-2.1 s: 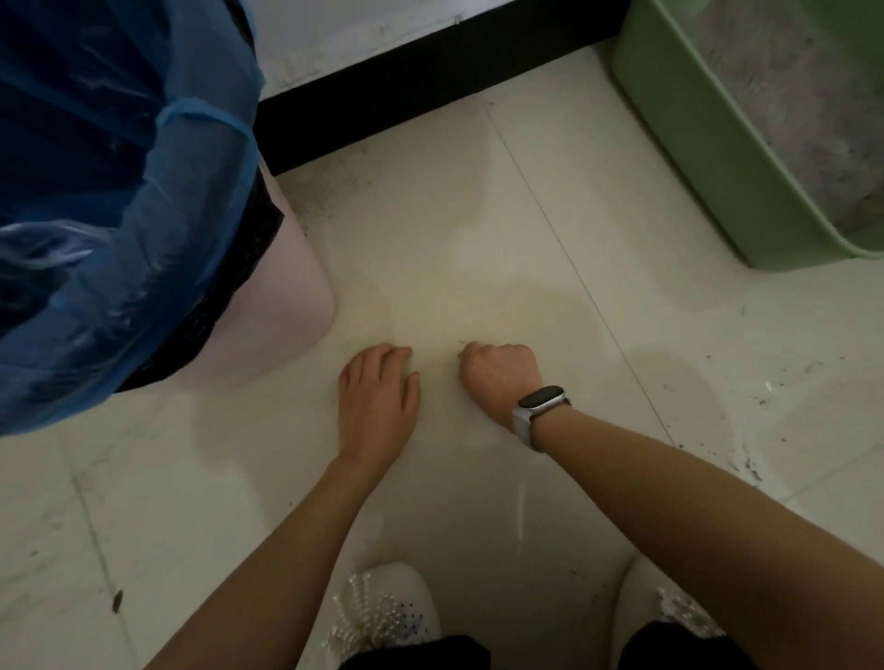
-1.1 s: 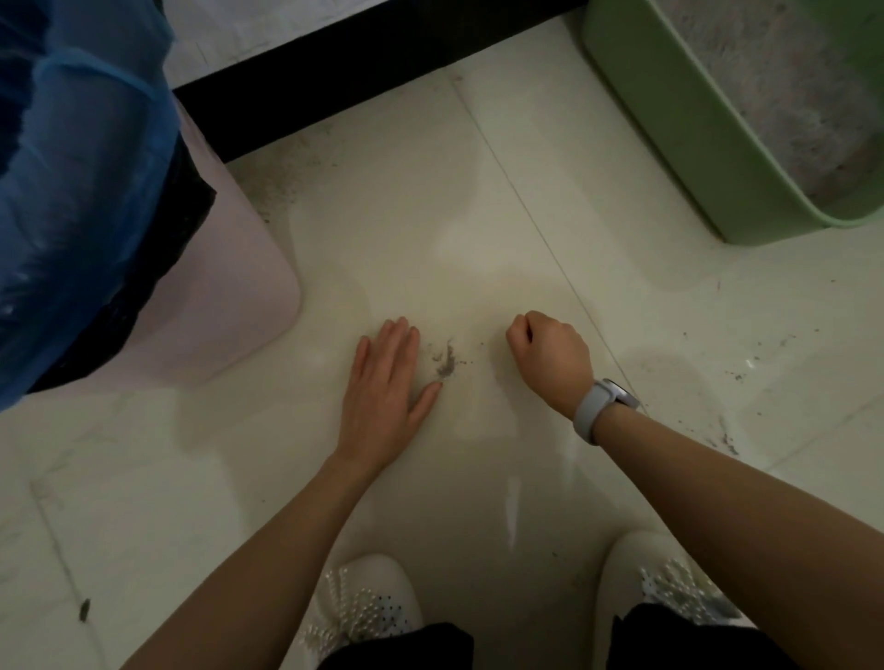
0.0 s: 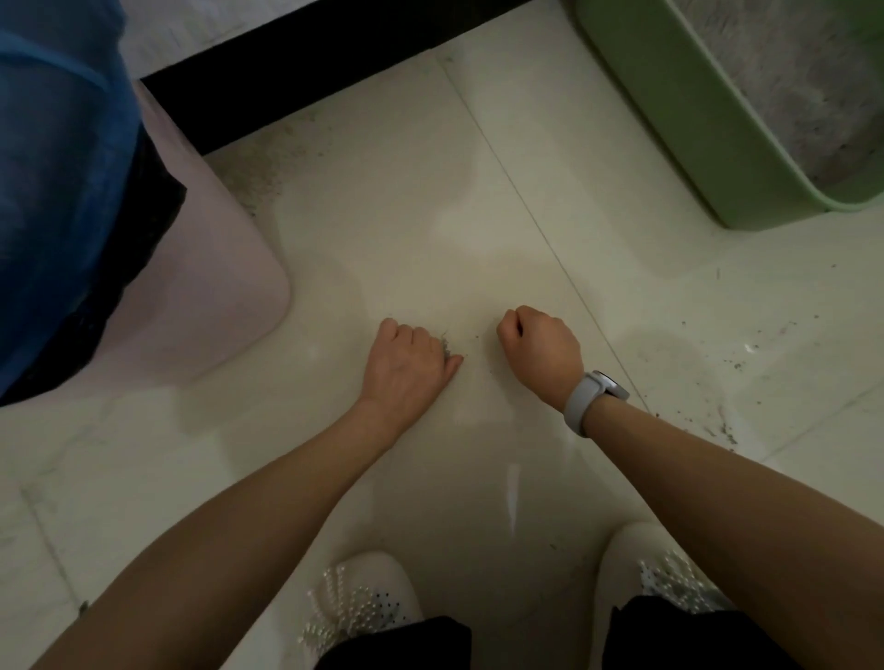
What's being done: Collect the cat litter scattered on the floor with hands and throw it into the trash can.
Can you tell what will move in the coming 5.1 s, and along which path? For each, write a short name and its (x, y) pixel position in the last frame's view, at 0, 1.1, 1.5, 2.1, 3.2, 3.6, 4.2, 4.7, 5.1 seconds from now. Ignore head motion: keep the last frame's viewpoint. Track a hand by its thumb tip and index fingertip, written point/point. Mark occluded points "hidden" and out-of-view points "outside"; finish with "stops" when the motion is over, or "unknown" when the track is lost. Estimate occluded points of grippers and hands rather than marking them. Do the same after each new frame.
grey cat litter granules: (446, 351) (427, 376) (427, 376) (427, 376) (435, 376) (437, 376) (445, 377) (451, 378) (457, 378)
left hand: (449, 343)/(417, 358) outside outside outside (353, 425)/(322, 386) (444, 402)/(414, 352) (362, 397)/(340, 359) (367, 401)/(350, 359) (364, 400)/(349, 358)
right hand: (511, 309)/(527, 340) outside outside outside (412, 376)/(415, 332) (499, 372)/(505, 322) (448, 399)/(455, 357) (453, 405)/(460, 356) (450, 475)/(423, 437)

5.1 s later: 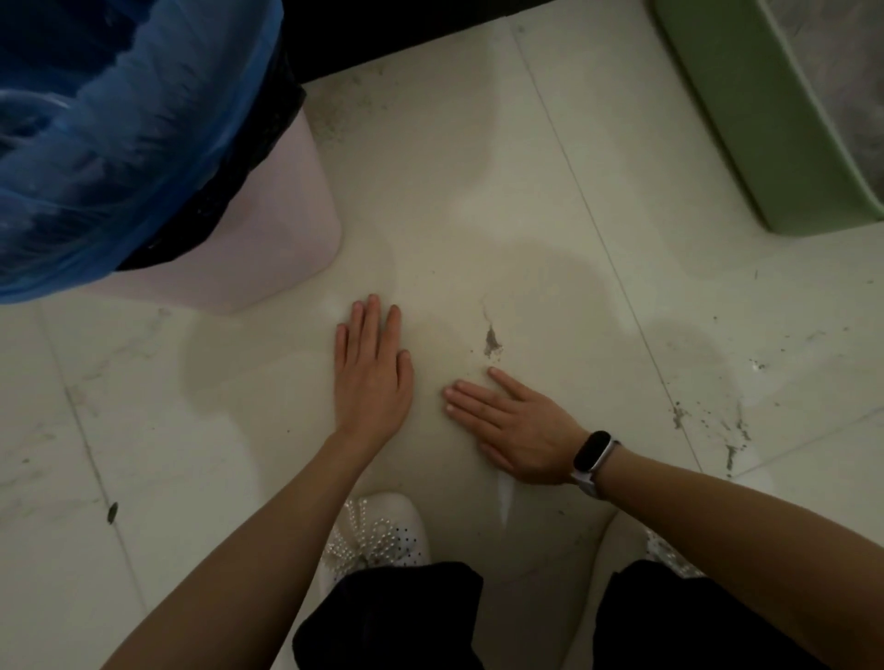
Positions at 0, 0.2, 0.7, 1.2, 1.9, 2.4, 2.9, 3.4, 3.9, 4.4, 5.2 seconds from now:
left hand: (401, 349)/(388, 310) (401, 348)/(388, 308) (401, 353)/(388, 311) (401, 349)/(388, 310) (401, 350)/(389, 315) (458, 358)/(442, 319) (497, 366)/(495, 343) (489, 342)/(444, 341) (496, 324)/(467, 343) (480, 321)/(463, 347) outside
right hand: (474, 431)/(451, 394) (482, 397)/(462, 356) (491, 389)/(473, 353) (467, 327)/(504, 336) (497, 362)/(489, 378) (556, 300)/(563, 334) (579, 324)/(595, 354) (573, 317)/(589, 342) (587, 304)/(604, 332) (596, 299)/(612, 326) outside

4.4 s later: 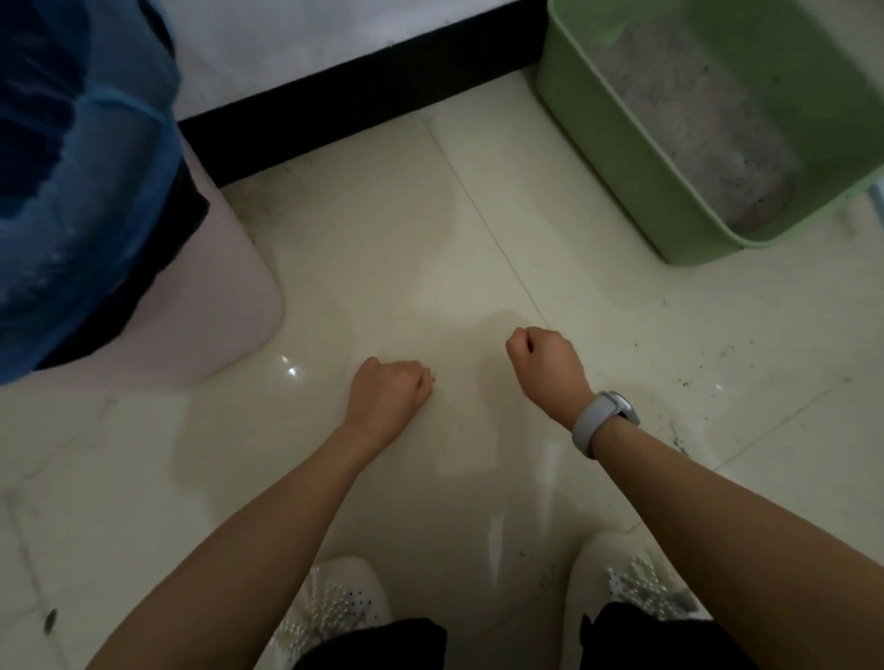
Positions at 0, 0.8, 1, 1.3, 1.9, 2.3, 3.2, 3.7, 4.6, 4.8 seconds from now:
left hand: (419, 366)/(407, 393) outside outside outside (374, 381)/(372, 346) (368, 425)/(357, 402) (358, 414)/(355, 386) (414, 397)/(397, 362) (408, 368)/(403, 385) (399, 375)/(400, 388)
right hand: (520, 334)/(534, 357) outside outside outside (455, 352)/(434, 311) (451, 401)/(428, 364) (428, 384)/(430, 403) (485, 342)/(499, 368) (484, 327)/(496, 356) (485, 324)/(497, 355)

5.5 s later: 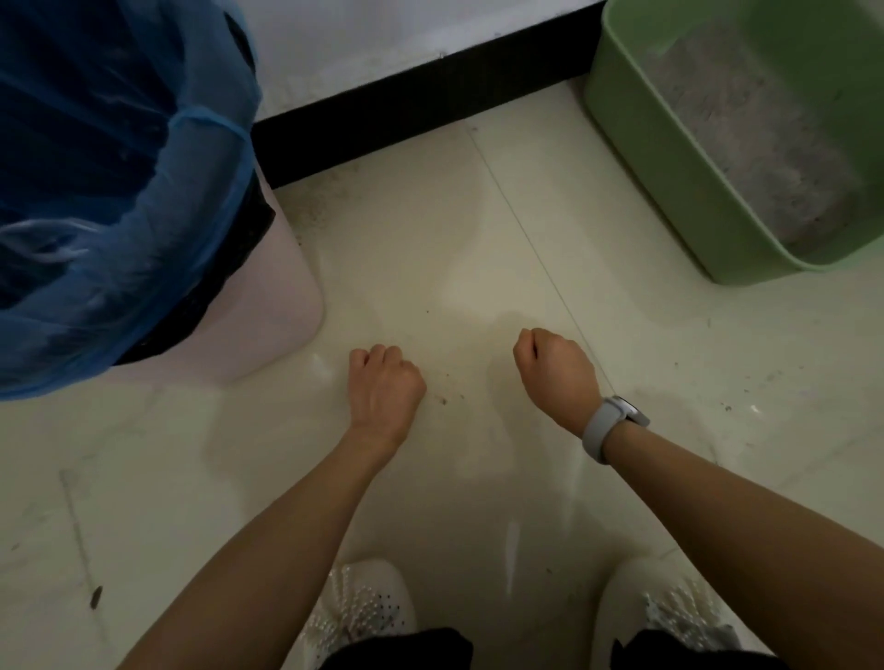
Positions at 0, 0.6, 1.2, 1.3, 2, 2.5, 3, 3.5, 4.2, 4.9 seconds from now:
grey cat litter granules: (445, 399) (445, 399) (445, 399) (445, 399) (445, 399) (445, 399) (445, 399) (420, 384) (425, 396) (425, 396)
left hand: (396, 390)/(396, 401) outside/(75, 63) outside outside (388, 376)/(382, 360) (423, 397)/(408, 374) (397, 403)/(392, 377) (370, 406)/(366, 379) (435, 400)/(389, 403) (370, 421)/(361, 400)
right hand: (527, 330)/(540, 361) outside outside outside (427, 305)/(432, 300) (451, 325)/(446, 322) (467, 425)/(457, 396) (434, 389)/(428, 352) (487, 394)/(473, 368) (446, 422)/(463, 381)

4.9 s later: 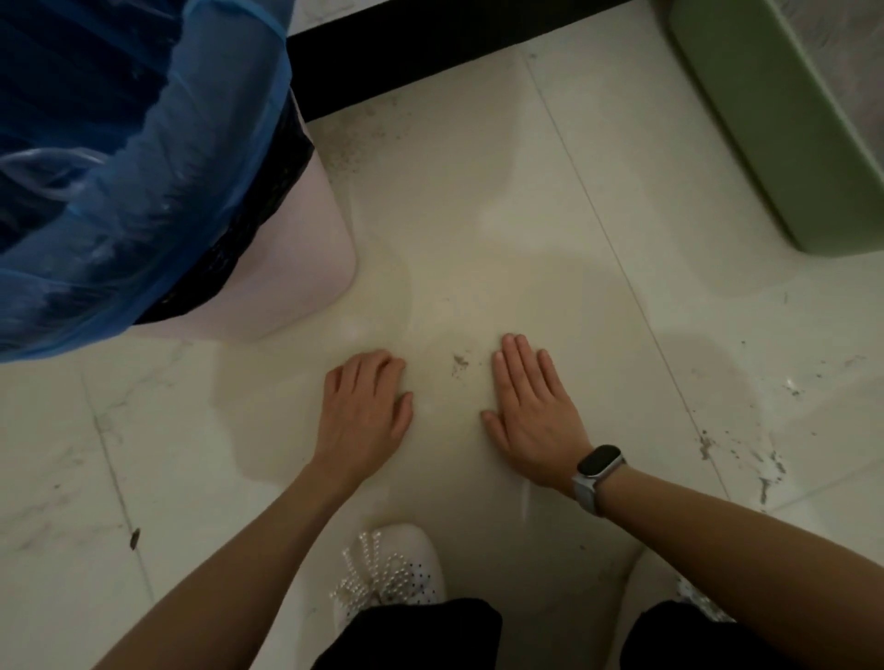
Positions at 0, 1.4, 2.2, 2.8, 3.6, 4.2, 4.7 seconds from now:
left hand: (403, 389)/(393, 366) (401, 392)/(396, 362) (384, 387)/(386, 370) (405, 391)/(402, 365) (502, 372)/(455, 373) (466, 340)/(455, 359) (453, 348)/(453, 366)
right hand: (484, 394)/(501, 351) (463, 386)/(497, 379) (441, 354)/(465, 369) (482, 360)/(480, 370) (537, 339)/(545, 360) (557, 336)/(564, 357) (560, 335)/(566, 359)

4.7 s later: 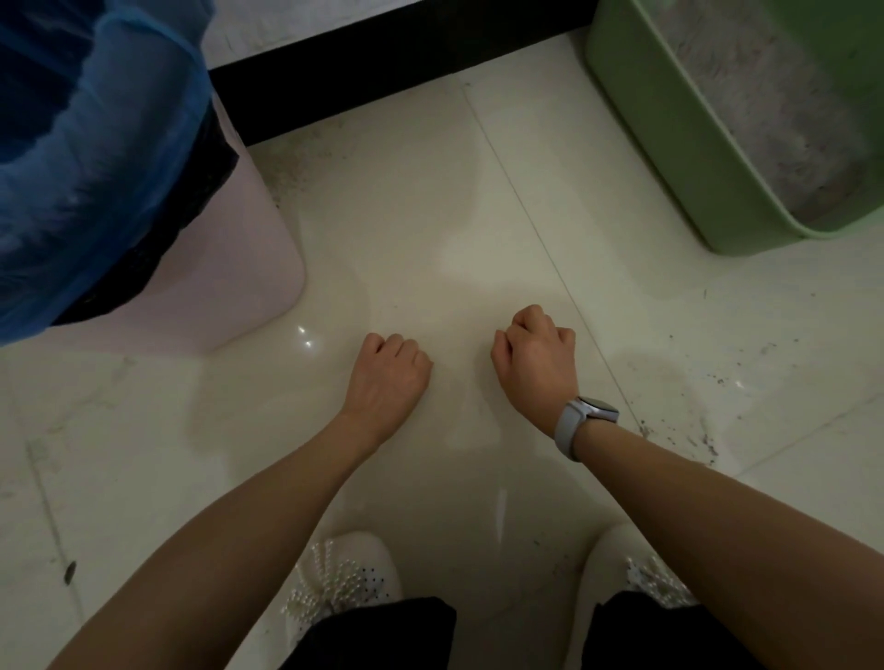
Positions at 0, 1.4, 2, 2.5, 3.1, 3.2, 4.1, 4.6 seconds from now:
left hand: (404, 354)/(405, 371) (407, 383)/(396, 361) (423, 397)/(415, 364) (417, 364)/(390, 380) (414, 381)/(382, 364) (416, 379)/(385, 361) (387, 358)/(392, 373) (315, 372)/(317, 395)
right hand: (505, 336)/(512, 358) (494, 339)/(502, 362) (495, 340)/(501, 361) (495, 344)/(502, 366) (494, 344)/(501, 366) (491, 339)/(499, 365) (471, 337)/(482, 359) (412, 350)/(429, 361)

